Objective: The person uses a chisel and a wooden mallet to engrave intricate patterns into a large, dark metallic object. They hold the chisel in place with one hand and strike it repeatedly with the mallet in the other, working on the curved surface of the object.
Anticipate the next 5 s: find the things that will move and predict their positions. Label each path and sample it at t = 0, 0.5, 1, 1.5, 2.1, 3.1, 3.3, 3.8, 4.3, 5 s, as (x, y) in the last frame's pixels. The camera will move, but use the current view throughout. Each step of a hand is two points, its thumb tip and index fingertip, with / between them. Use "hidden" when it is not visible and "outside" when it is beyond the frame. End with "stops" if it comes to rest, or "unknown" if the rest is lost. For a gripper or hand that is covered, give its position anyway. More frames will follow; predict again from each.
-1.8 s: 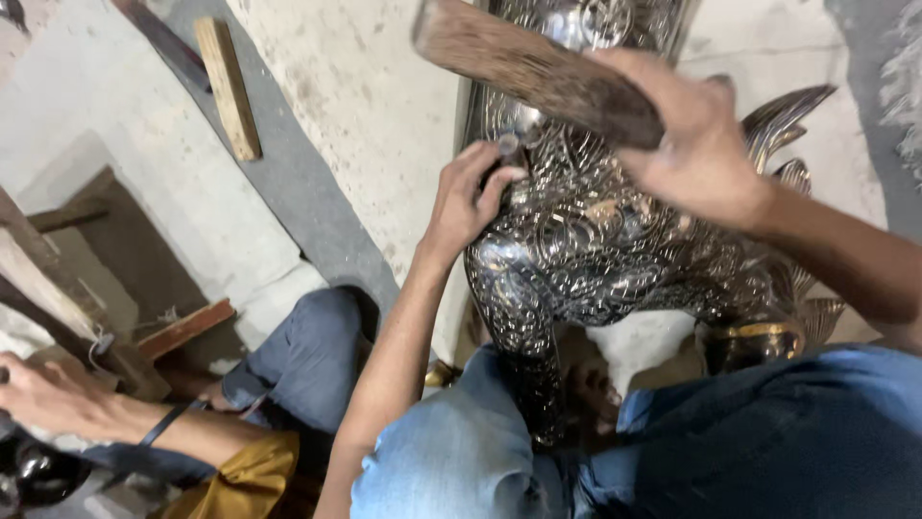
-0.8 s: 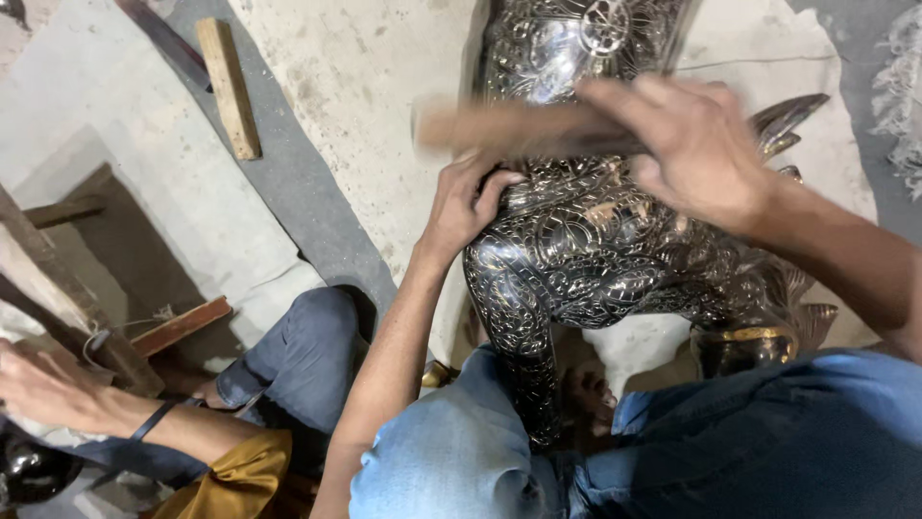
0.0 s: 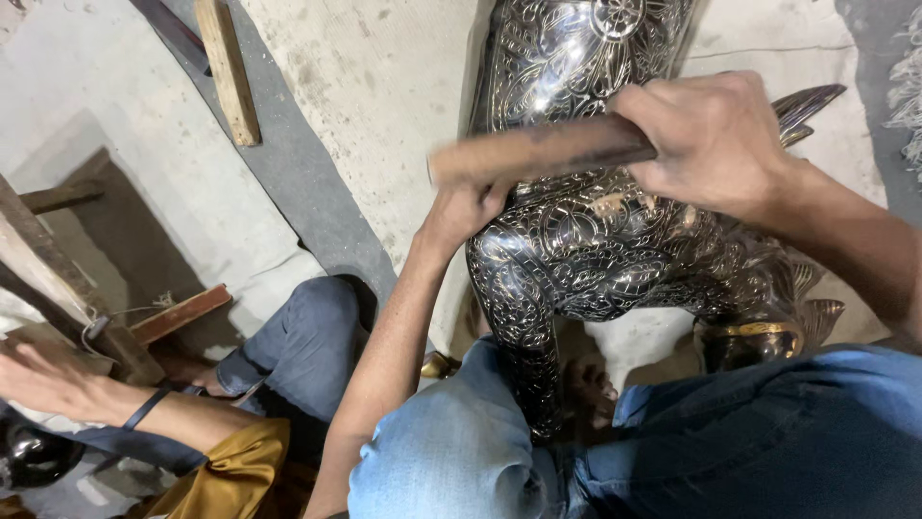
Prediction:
wooden mallet stick: (555, 148) (565, 102) (559, 138) (557, 131) (560, 138) (558, 112) (564, 108) (577, 80) (558, 87) (553, 91)
small metal chisel: hidden (522, 160) hidden hidden hidden (517, 149) (519, 152) (516, 150) (508, 143) (506, 149)
left hand: (508, 180)/(513, 152) (518, 175)/(527, 159) (512, 174)/(532, 158) (515, 175)/(526, 166) (509, 175)/(525, 163) (519, 170)/(521, 156) (520, 170)/(519, 149) (518, 167)/(519, 149) (514, 164)/(511, 140) (512, 168)/(516, 153)
right hand: (627, 135)/(629, 125) (633, 148)/(625, 107) (653, 123)/(645, 105) (651, 127)/(622, 79) (654, 126)/(623, 92) (656, 146)/(619, 74) (666, 122)/(627, 39) (640, 112)/(626, 58) (654, 113)/(621, 31) (660, 123)/(604, 41)

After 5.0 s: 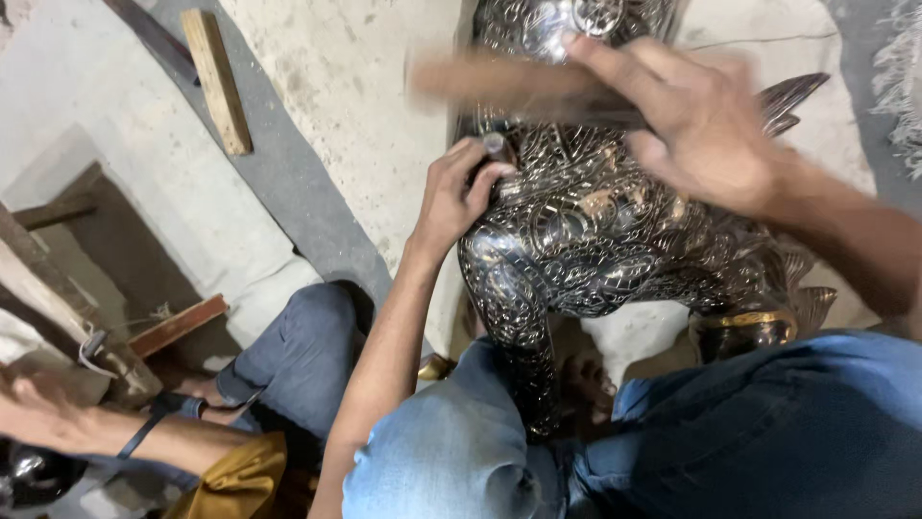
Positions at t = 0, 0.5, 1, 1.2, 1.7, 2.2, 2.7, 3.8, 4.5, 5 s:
wooden mallet stick: (540, 89) (535, 107) (528, 118) (523, 115) (530, 111) (524, 90) (535, 115) (537, 122) (537, 122) (544, 131)
right hand: (648, 117)/(588, 38) (646, 117)/(562, 79) (635, 121)/(558, 76) (637, 104)/(551, 76) (629, 125)/(564, 82) (634, 125)/(559, 67) (637, 112)/(556, 85) (648, 130)/(564, 87) (625, 115)/(557, 81) (647, 120)/(565, 105)

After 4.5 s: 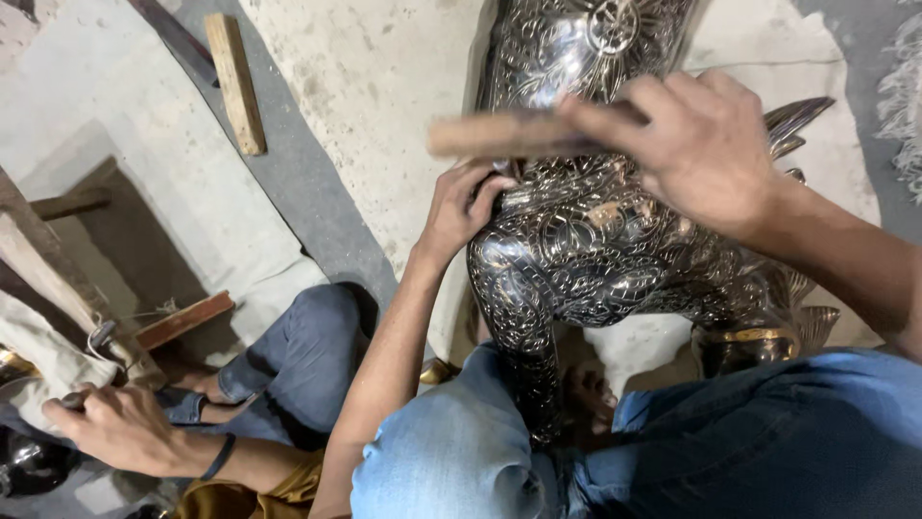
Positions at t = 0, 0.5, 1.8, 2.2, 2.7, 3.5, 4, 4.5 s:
wooden mallet stick: (547, 134) (553, 143) (605, 115) (581, 147) (565, 131) (531, 135) (527, 132) (513, 104)
small metal chisel: (504, 167) hidden (551, 161) (546, 163) (541, 165) (525, 176) (516, 169) (510, 164)
left hand: (506, 180)/(506, 169) (514, 182)/(518, 172) (545, 182)/(554, 155) (544, 182)/(551, 170) (531, 187)/(536, 166) (526, 188)/(528, 176) (524, 186)/(521, 165) (518, 182)/(516, 167)
right hand: (634, 130)/(569, 96) (655, 137)/(576, 119) (693, 185)/(691, 102) (689, 168)/(650, 123) (645, 166)/(646, 115) (618, 138)/(593, 108) (633, 142)/(595, 124) (625, 142)/(567, 63)

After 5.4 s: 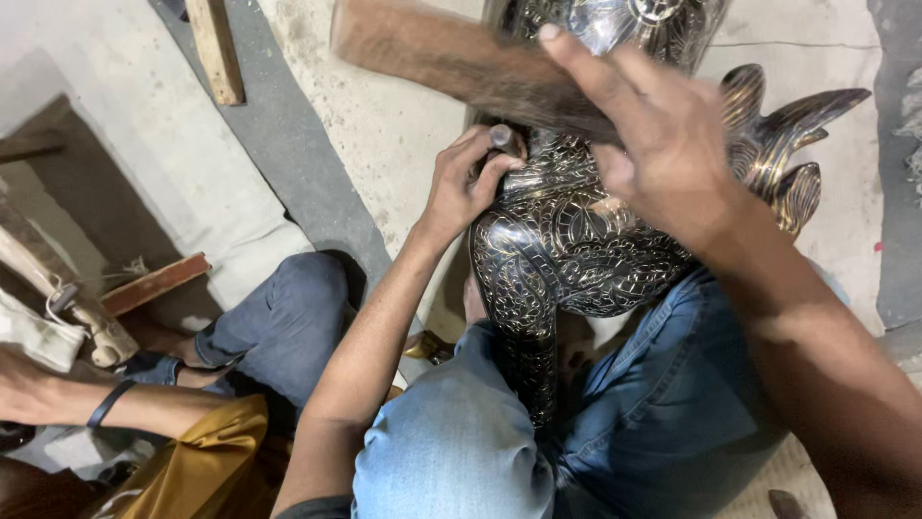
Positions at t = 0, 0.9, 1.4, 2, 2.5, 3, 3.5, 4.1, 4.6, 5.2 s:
wooden mallet stick: (490, 72) (505, 125) (499, 111) (496, 111) (508, 112) (490, 100) (488, 108) (502, 69) (684, 53) (670, 112)
small metal chisel: (506, 141) (503, 145) (502, 147) (503, 148) (503, 148) (499, 143) (499, 145) (489, 129) (534, 128) (601, 125)
left hand: (512, 159)/(513, 150) (510, 158)/(517, 153) (506, 154)/(505, 142) (507, 154)/(507, 147) (503, 153)/(505, 141) (500, 153)/(500, 149) (496, 151)/(501, 146) (505, 150)/(502, 132) (540, 157)/(534, 121) (577, 153)/(586, 118)
right hand: (606, 115)/(558, 29) (612, 102)/(518, 80) (614, 109)/(532, 68) (603, 102)/(524, 82) (586, 111)/(513, 69) (579, 92)/(519, 68) (596, 137)/(515, 84) (601, 110)/(572, 55) (663, 115)/(702, 68) (724, 158)/(749, 130)

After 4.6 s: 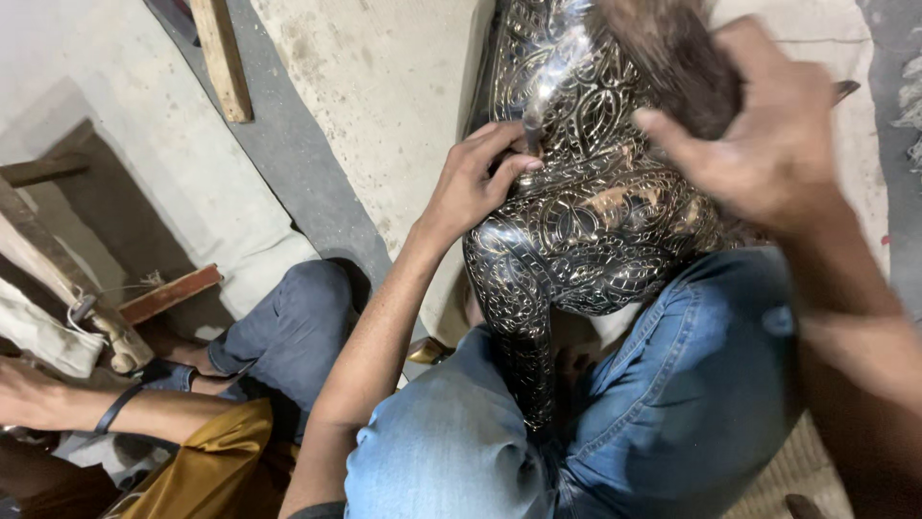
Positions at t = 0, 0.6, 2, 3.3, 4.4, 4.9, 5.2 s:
wooden mallet stick: (670, 55) (667, 114) (810, 140) (787, 141) (797, 143) (708, 148) (698, 142)
small metal chisel: (530, 134) (595, 129) (616, 136) (615, 140) (609, 142) (605, 150) (596, 149)
left hand: (537, 162)/(530, 127) (572, 157)/(581, 122) (570, 136)/(602, 122) (562, 138)/(597, 126) (564, 139)/(589, 126) (573, 153)/(593, 132) (571, 150)/(590, 136)
right hand: (653, 116)/(689, 68) (724, 158)/(748, 129) (757, 162)/(758, 140) (755, 162)/(757, 116) (751, 162)/(756, 112) (746, 166)/(753, 114) (742, 168)/(749, 113)

